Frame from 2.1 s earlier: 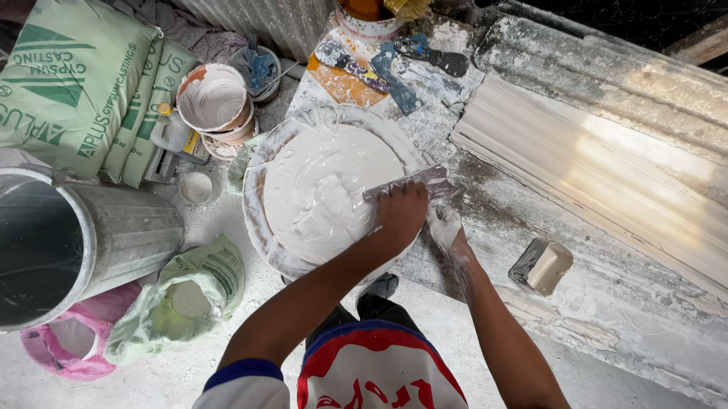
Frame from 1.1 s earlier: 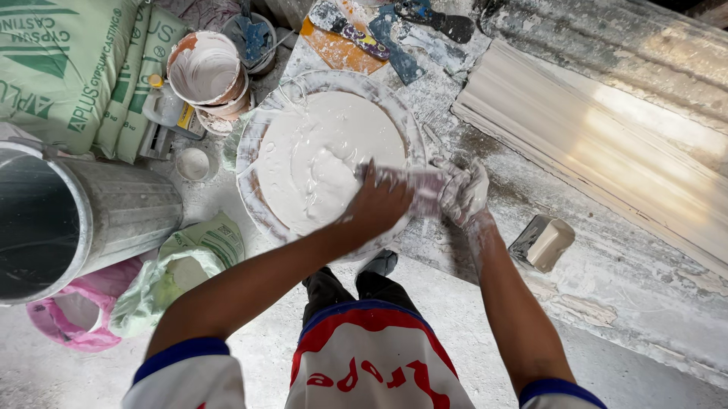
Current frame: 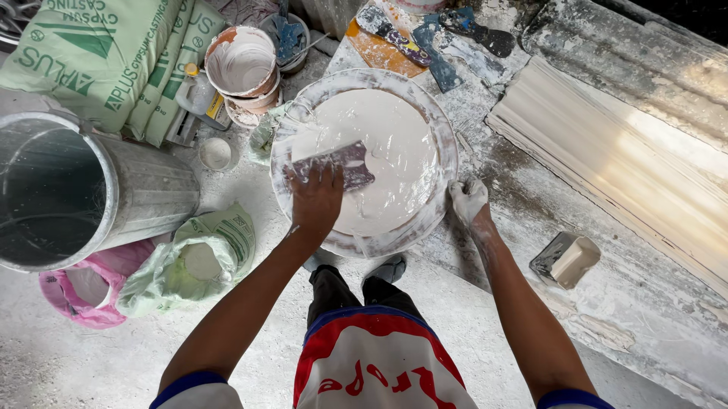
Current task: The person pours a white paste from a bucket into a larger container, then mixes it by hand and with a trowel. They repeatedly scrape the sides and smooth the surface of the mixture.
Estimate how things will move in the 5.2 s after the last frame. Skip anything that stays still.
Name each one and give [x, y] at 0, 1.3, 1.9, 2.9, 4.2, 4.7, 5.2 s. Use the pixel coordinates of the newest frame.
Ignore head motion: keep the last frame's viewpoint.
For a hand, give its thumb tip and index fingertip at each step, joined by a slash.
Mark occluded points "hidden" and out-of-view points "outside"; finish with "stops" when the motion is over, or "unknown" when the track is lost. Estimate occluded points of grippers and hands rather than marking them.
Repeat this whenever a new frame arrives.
maroon flat scraper: [333, 169] [264, 206] [239, 203] [275, 184] [271, 185] [306, 221] [327, 259]
round plaster mixing basin: [364, 162] [354, 165] [354, 165] [354, 165] [351, 174] [348, 178] [344, 184]
left hand: [334, 191]/[337, 168] [264, 234]/[260, 207] [237, 232]/[230, 208] [268, 206]/[273, 181] [267, 203]/[272, 182] [295, 240]/[298, 221] [312, 276]/[318, 252]
right hand: [452, 185]/[452, 189] [336, 196]/[341, 157] [314, 199]/[311, 180] [439, 177]/[437, 198] [390, 260]/[385, 260] [372, 261]/[365, 266] [356, 270]/[353, 269]

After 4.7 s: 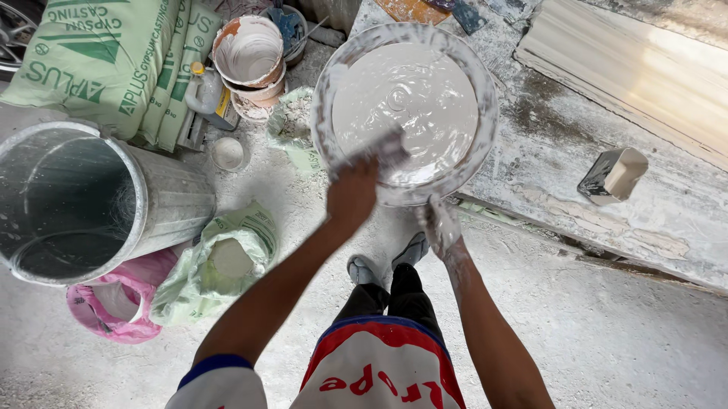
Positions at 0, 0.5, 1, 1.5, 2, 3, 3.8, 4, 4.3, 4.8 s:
maroon flat scraper: [373, 157] [400, 189] [413, 201] [429, 196] [402, 166] [406, 182] [395, 176] [384, 181] [398, 204] [416, 213]
round plaster mixing basin: [405, 114] [407, 114] [407, 120] [417, 115] [421, 117] [426, 116] [427, 117] [430, 118] [434, 117] [428, 116]
left hand: [364, 177]/[365, 158] [388, 209]/[390, 184] [409, 225]/[407, 198] [431, 215]/[423, 193] [399, 203]/[392, 175] [421, 198]/[407, 179] [402, 196]/[396, 177] [381, 199]/[385, 177] [393, 226]/[399, 199] [409, 232]/[416, 207]
right hand: [434, 198]/[427, 204] [420, 208]/[416, 209] [416, 213]/[409, 215] [433, 207]/[428, 212] [470, 188]/[465, 193] [452, 190]/[446, 197] [458, 192]/[451, 193] [458, 192]/[452, 193] [473, 187]/[458, 190] [492, 175]/[465, 174]

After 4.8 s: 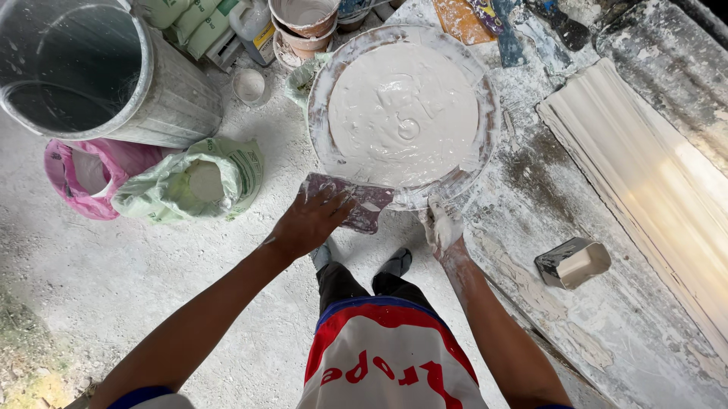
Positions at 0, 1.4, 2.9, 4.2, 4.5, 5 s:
maroon flat scraper: [350, 202] [389, 187] [400, 180] [256, 158] [248, 145] [225, 137]
left hand: [336, 217]/[353, 196] [380, 221]/[375, 195] [410, 209]/[393, 192] [259, 180]/[267, 180] [250, 166]/[258, 165] [227, 155]/[234, 148]
right hand: [454, 209]/[431, 196] [420, 211]/[410, 213] [468, 196]/[478, 201] [392, 141]/[395, 119] [397, 132]/[397, 116] [382, 111]/[375, 114]

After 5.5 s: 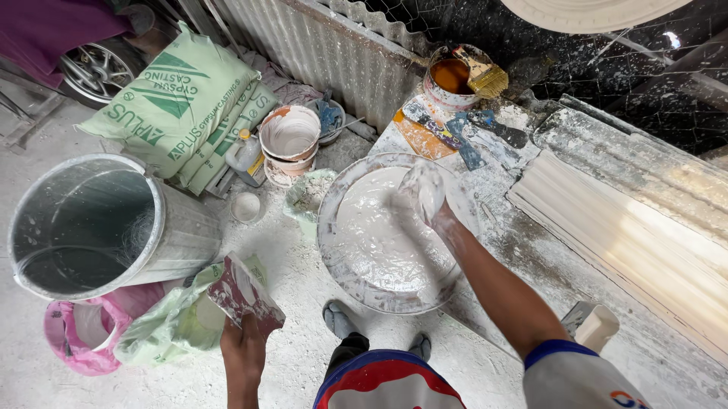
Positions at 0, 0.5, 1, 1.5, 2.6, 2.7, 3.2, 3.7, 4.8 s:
maroon flat scraper: [245, 299] [238, 282] [298, 197] [239, 224] [254, 221] [257, 220] [267, 218] [268, 197] [270, 204]
left hand: [249, 314]/[251, 302] [237, 295]/[245, 282] [292, 212]/[291, 234] [233, 236]/[242, 247] [246, 231]/[256, 237] [251, 230]/[260, 239] [258, 228]/[267, 236] [261, 205]/[269, 210] [263, 217]/[270, 222]
right hand: [421, 170]/[416, 174] [427, 126]/[424, 143] [435, 116]/[427, 128] [406, 133]/[393, 137] [375, 157]/[376, 154] [354, 171]/[371, 158] [460, 186]/[481, 184] [456, 182]/[436, 179] [398, 234]/[406, 210]

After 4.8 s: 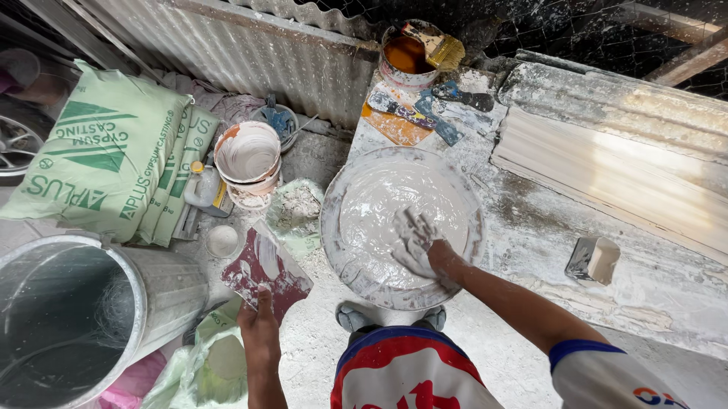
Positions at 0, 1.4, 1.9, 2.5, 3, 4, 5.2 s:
maroon flat scraper: [266, 274] [271, 278] [277, 253] [349, 173] [366, 148] [473, 189] [381, 262]
round plaster mixing basin: [402, 227] [402, 227] [402, 227] [402, 227] [420, 227] [414, 227] [391, 228]
left hand: [264, 291]/[273, 292] [267, 298]/[275, 294] [274, 268]/[278, 261] [346, 185]/[340, 181] [378, 163]/[362, 154] [469, 211]/[473, 187] [389, 281]/[374, 265]
right hand: [401, 249]/[399, 222] [399, 263]/[394, 241] [441, 236]/[439, 229] [494, 273]/[491, 273] [491, 269]/[483, 274] [508, 235]/[501, 241] [458, 263]/[455, 246]

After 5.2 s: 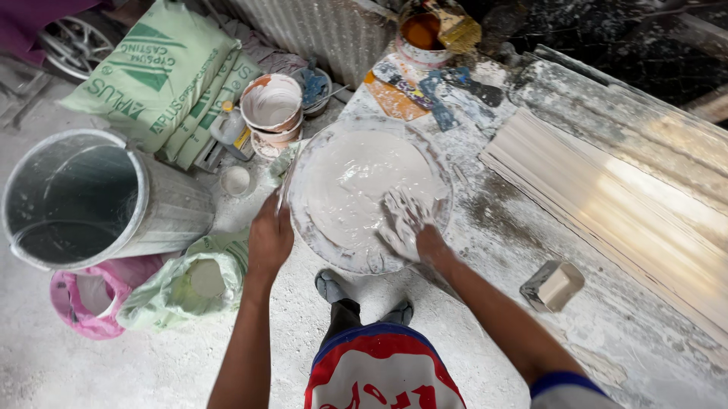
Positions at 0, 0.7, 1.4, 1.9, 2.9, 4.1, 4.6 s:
maroon flat scraper: [286, 185] [198, 265] [202, 234] [287, 195] [307, 194] [299, 157] [377, 99]
round plaster mixing basin: [370, 195] [370, 195] [370, 195] [370, 195] [365, 196] [357, 181] [369, 170]
left hand: [285, 203]/[280, 187] [202, 286]/[201, 277] [203, 254]/[200, 239] [284, 208]/[290, 194] [299, 208]/[307, 195] [276, 178]/[286, 162] [368, 119]/[367, 107]
right hand: [392, 229]/[398, 215] [332, 211]/[342, 184] [279, 257]/[268, 226] [440, 234]/[434, 232] [424, 247]/[434, 256] [446, 216]/[443, 230] [423, 245]/[429, 253]

